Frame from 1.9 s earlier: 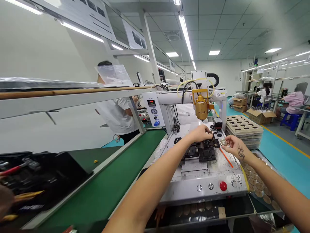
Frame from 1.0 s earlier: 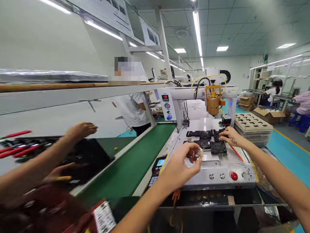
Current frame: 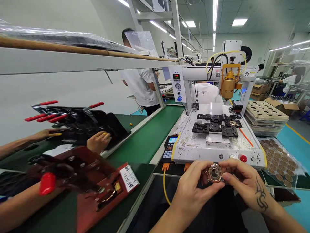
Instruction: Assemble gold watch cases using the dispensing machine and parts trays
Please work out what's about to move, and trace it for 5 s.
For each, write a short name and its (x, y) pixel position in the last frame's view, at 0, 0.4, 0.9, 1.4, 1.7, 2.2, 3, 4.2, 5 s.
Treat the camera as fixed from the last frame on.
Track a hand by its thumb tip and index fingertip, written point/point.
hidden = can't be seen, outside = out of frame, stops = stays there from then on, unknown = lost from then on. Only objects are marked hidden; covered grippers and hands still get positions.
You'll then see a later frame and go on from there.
gold watch case: (215, 173) (215, 175) (216, 176) (217, 177) (217, 178) stops
left hand: (223, 183)/(216, 168) (225, 187)/(216, 169) (227, 191)/(216, 172) (231, 194)/(217, 175) (230, 192)/(218, 177) (229, 191)/(218, 177) (236, 198)/(221, 179) (232, 194)/(220, 180) (231, 196)/(219, 175)
right hand: (223, 175)/(217, 168) (223, 177)/(217, 170) (223, 177)/(218, 171) (223, 180)/(220, 172) (223, 180)/(221, 174) (225, 182)/(221, 174) (226, 179)/(223, 174) (228, 183)/(224, 175) (226, 182)/(221, 174)

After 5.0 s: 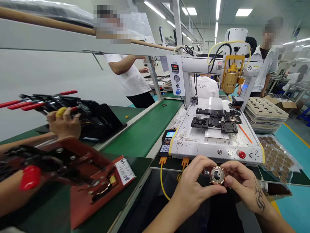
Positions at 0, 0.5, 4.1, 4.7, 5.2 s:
gold watch case: (217, 175) (213, 174) (238, 152) (231, 161) (208, 166)
left hand: (230, 193)/(218, 171) (224, 191)/(213, 173) (181, 93)/(180, 96) (234, 176)/(233, 155) (213, 177)/(210, 162)
right hand: (225, 178)/(220, 169) (220, 176)/(215, 170) (245, 149)/(234, 146) (239, 157)/(224, 152) (247, 161)/(235, 159)

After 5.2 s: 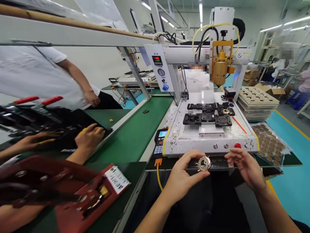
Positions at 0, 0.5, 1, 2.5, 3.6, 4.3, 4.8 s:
gold watch case: (204, 164) (199, 184) (198, 191) (216, 169) (216, 178) (216, 181) (216, 169)
left hand: (210, 174)/(206, 159) (206, 197)/(200, 176) (204, 204)/(199, 183) (221, 178)/(214, 164) (216, 187)/(218, 177) (216, 190)/(218, 180) (217, 177)/(218, 168)
right hand: (242, 153)/(230, 152) (212, 183)/(205, 172) (204, 193)/(200, 183) (222, 169)/(216, 161) (223, 166)/(218, 163) (224, 171)/(219, 168) (238, 176)/(235, 176)

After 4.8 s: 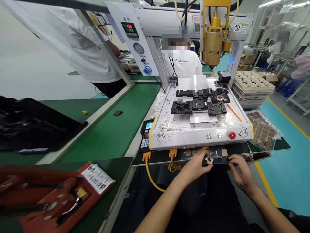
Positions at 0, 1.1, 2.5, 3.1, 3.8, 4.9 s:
gold watch case: (209, 159) (207, 166) (202, 184) (204, 183) (198, 177) (194, 179)
round brown cover disc: (230, 160) (230, 159) (203, 184) (205, 183) (198, 175) (194, 177)
left hand: (210, 167)/(211, 158) (211, 173)/(208, 160) (199, 186)/(205, 171) (204, 188)/(207, 171) (200, 183)/(200, 176) (195, 183)/(199, 182)
right hand: (231, 165)/(228, 165) (231, 156)/(230, 158) (205, 179)/(211, 184) (207, 178)/(213, 185) (200, 174)/(203, 175) (195, 181)/(198, 181)

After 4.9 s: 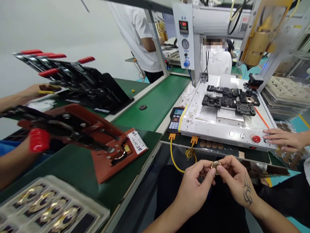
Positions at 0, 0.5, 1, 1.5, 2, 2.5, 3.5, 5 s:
gold watch case: (216, 166) (213, 166) (210, 168) (208, 168) (208, 167) (202, 171) (137, 152) (115, 162)
gold watch case: (119, 157) (119, 157) (119, 157) (119, 157) (119, 157) (119, 157) (119, 157) outside
round brown cover disc: (216, 165) (213, 165) (210, 167) (208, 168) (208, 166) (202, 171) (136, 152) hidden
red toggle press: (93, 139) (93, 139) (93, 139) (93, 139) (93, 139) (93, 139) (101, 141) hidden
left hand: (217, 170)/(218, 171) (215, 170)/(214, 169) (210, 172)/(212, 172) (209, 172)/(210, 173) (211, 173)/(211, 164) (204, 174)/(206, 166) (38, 144)/(36, 153) outside
right hand: (218, 167)/(218, 170) (214, 168)/(211, 167) (212, 172)/(209, 169) (209, 170)/(208, 168) (210, 169)/(209, 168) (206, 179)/(195, 167) (133, 158)/(133, 152) unknown

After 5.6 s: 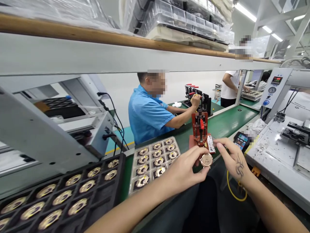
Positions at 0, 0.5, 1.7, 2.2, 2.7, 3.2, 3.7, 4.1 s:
gold watch case: (206, 160) (225, 168) (210, 190) (94, 196) (100, 196) (105, 195) hidden hidden
gold watch case: (142, 199) (142, 199) (142, 199) (142, 199) (142, 199) (162, 184) (244, 178) (286, 195)
left hand: (204, 166)/(211, 155) (223, 174)/(229, 166) (210, 194)/(206, 187) (106, 188)/(100, 196) (137, 186)/(138, 187) (164, 184)/(158, 186) (240, 177)/(245, 181) (279, 189)/(293, 191)
right hand: (217, 144)/(210, 141) (231, 165)/(224, 164) (221, 193)/(219, 186) unknown

